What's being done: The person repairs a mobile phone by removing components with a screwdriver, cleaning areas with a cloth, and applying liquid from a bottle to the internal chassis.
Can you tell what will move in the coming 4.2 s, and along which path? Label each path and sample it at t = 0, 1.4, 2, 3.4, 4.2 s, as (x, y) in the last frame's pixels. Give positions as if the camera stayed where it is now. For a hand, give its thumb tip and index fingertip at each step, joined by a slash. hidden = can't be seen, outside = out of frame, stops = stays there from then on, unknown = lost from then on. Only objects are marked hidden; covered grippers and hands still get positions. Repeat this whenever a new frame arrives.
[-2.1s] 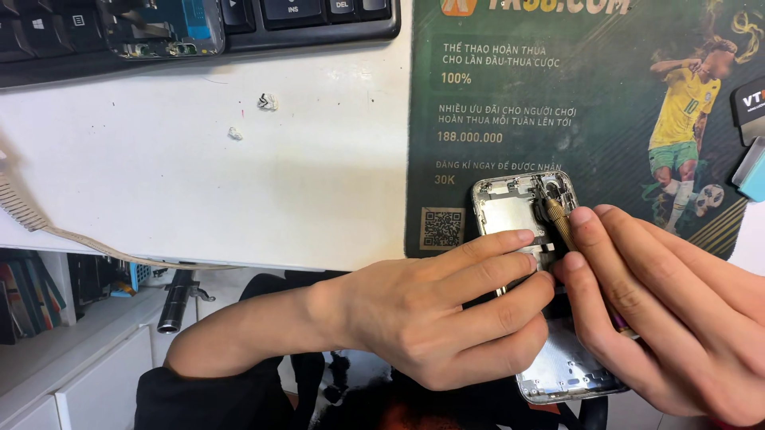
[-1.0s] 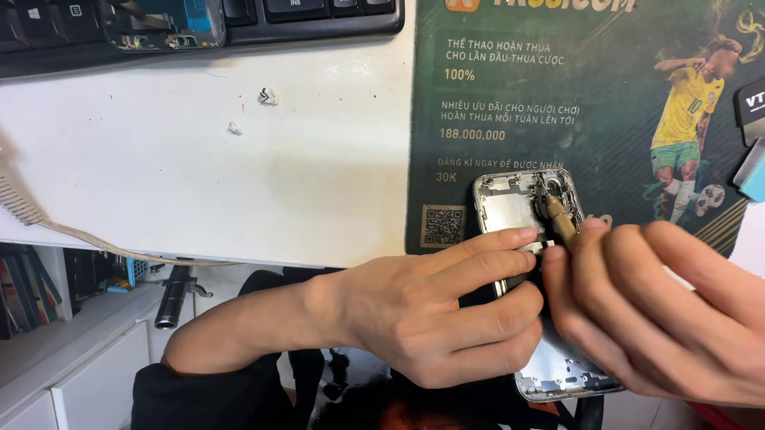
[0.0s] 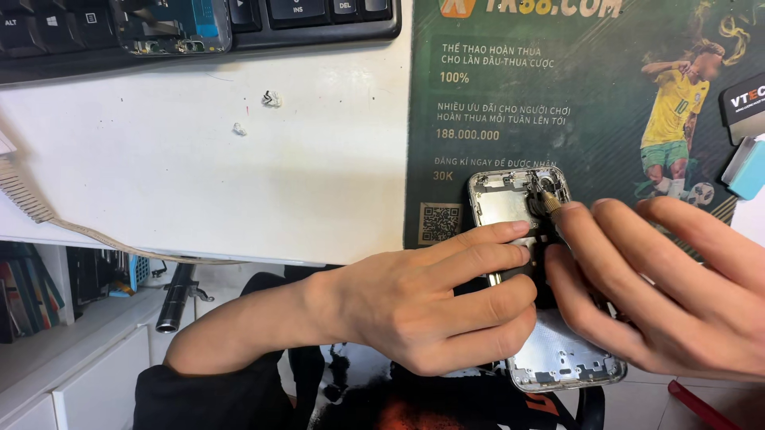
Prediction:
open phone chassis: (545, 279) (540, 230) (536, 231) (533, 219) (537, 223)
gold screwdriver with purple band: (569, 233) hidden hidden (585, 219) (612, 108)
small curved metal bracket: (533, 199) (533, 199) (533, 199) (530, 170) (569, 16)
left hand: (519, 310)/(510, 310) (528, 255)/(506, 266) (521, 253)/(504, 265) (530, 262)/(515, 262) (524, 266)/(515, 262)
right hand: (560, 279)/(550, 245) (606, 69)/(554, 28) (593, 98)/(535, 33) (564, 193)/(559, 164) (587, 43)/(585, 39)

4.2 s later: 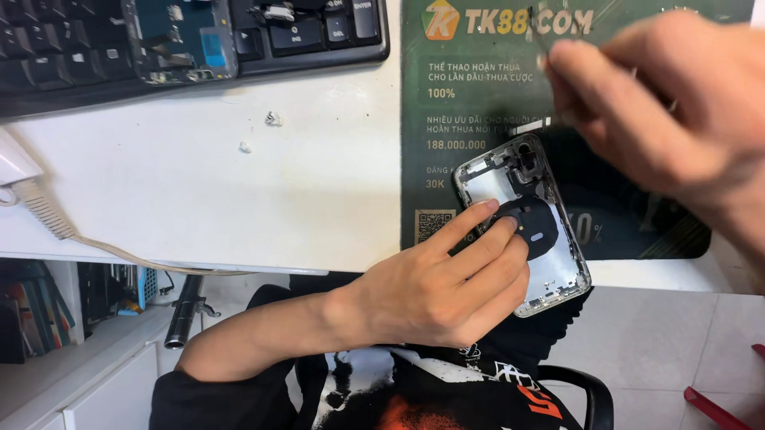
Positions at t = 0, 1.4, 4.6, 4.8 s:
open phone chassis: (524, 225) (507, 214) (506, 222) (506, 221)
gold screwdriver with purple band: (586, 117) (625, 209) hidden hidden
small curved metal bracket: (538, 38) (412, 41) stops
left hand: (512, 265)/(506, 262) (489, 267)/(481, 254) (491, 315)/(460, 257) (494, 313)/(459, 256)
right hand: (559, 60)/(557, 57) (560, 188)/(561, 163) unknown

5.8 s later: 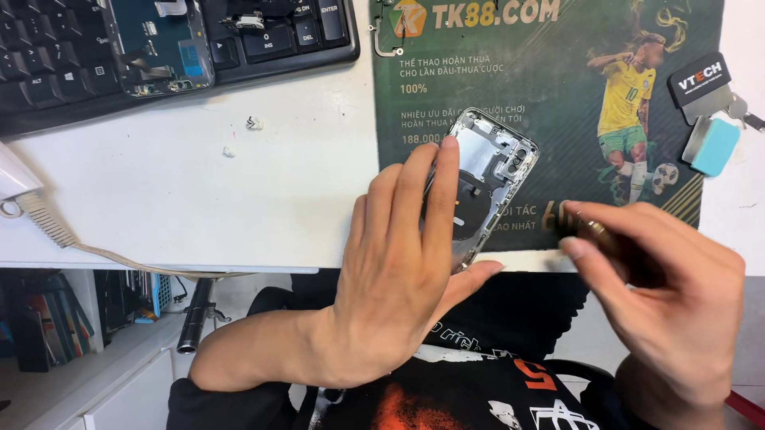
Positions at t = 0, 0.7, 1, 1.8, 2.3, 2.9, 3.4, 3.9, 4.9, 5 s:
open phone chassis: (470, 197) (456, 201) (473, 203) (491, 196) (508, 194) (520, 192) (518, 193) (520, 193) (523, 185) (523, 186)
gold screwdriver with purple band: (604, 239) (628, 224) (637, 209) outside outside stops
thick silver screwdriver: hidden hidden hidden outside outside (757, 176) (743, 213) (716, 231) (637, 217) (636, 216)
left hand: (495, 263)/(446, 145) (442, 260)/(437, 154) (457, 255)/(444, 161) (461, 247)/(475, 166) (491, 237)/(492, 165) (505, 247)/(494, 161) (509, 258)/(494, 160) (512, 258)/(494, 160) (516, 252)/(498, 153) (514, 252)/(498, 153)
right hand: (560, 236)/(566, 214) (600, 206)/(607, 184) (621, 205)/(630, 171) (746, 134)/outside outside outside/(748, 250) outside/(737, 189) (698, 228)/(714, 201) (619, 227)/(658, 242) (617, 227)/(656, 242)

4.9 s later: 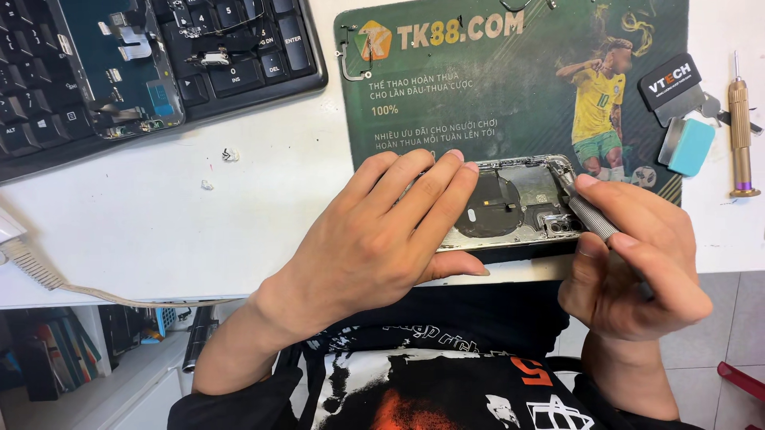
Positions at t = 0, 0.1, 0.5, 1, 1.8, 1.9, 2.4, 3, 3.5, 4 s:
thick silver screwdriver: (604, 229) (603, 229) (599, 227) (593, 212) (586, 207) (583, 204) (578, 202) (576, 200) (579, 198) (587, 201)
left hand: (487, 271)/(465, 171) (485, 271)/(464, 171) (485, 272)/(464, 175) (488, 270)/(465, 176) (483, 256)/(460, 180) (483, 255)/(460, 180) (482, 252)/(464, 175) (479, 251)/(456, 177) (477, 247)/(448, 186) (478, 246)/(448, 184)
right hand: (589, 239)/(626, 254) (587, 239)/(624, 254) (586, 238)/(615, 247) (578, 217)/(586, 206) (582, 213)/(578, 188) (581, 213)/(571, 189) (574, 207)/(566, 187) (576, 203)/(570, 176) (582, 198)/(569, 176) (571, 211)/(576, 171)

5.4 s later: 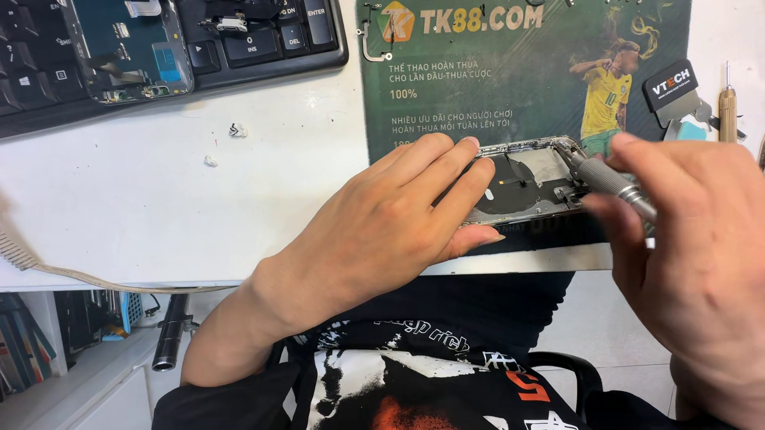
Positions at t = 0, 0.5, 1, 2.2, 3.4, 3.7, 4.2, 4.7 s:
thick silver screwdriver: (617, 188) (685, 214) (612, 226) (600, 221) stops
right hand: (577, 203)/(614, 145) (671, 222)/(738, 177) (602, 235)/(631, 247) (589, 244)/(591, 232) (600, 220)/(602, 202) (593, 224)/(592, 206) (594, 231)/(594, 213) (593, 226)/(600, 211)

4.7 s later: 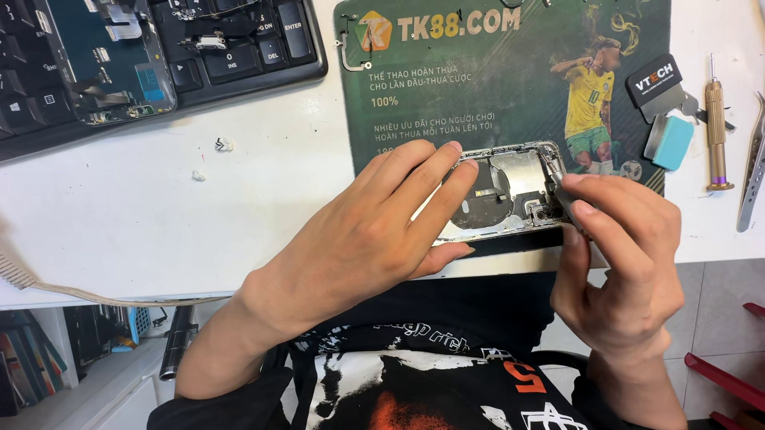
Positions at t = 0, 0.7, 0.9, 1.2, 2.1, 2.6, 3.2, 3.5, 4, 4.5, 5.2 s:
open phone chassis: (482, 193) (477, 196) (477, 195) (477, 194) (476, 196) (476, 196) (476, 198) (477, 199) (480, 200) (494, 200) (498, 200)
thick silver screwdriver: (576, 217) (670, 165) (639, 189) (614, 188) (618, 189) (623, 186) (630, 131) (601, 110) (636, 149) (678, 197) (590, 237)
left hand: (473, 241)/(463, 168) (459, 242)/(461, 167) (457, 241)/(461, 170) (455, 238)/(462, 168) (455, 240)/(463, 169) (454, 241)/(464, 173) (453, 244)/(461, 173) (453, 245)/(462, 175) (453, 243)/(460, 177) (469, 238)/(470, 175) (476, 237)/(473, 172)
right hand: (571, 228)/(576, 213) (658, 177)/(679, 160) (629, 187)/(640, 182) (603, 180)/(608, 180) (607, 182)/(615, 177) (610, 182)/(616, 175) (594, 123)/(617, 136) (590, 121)/(565, 67) (598, 136)/(570, 77) (623, 158)/(720, 147) (577, 250)/(599, 264)

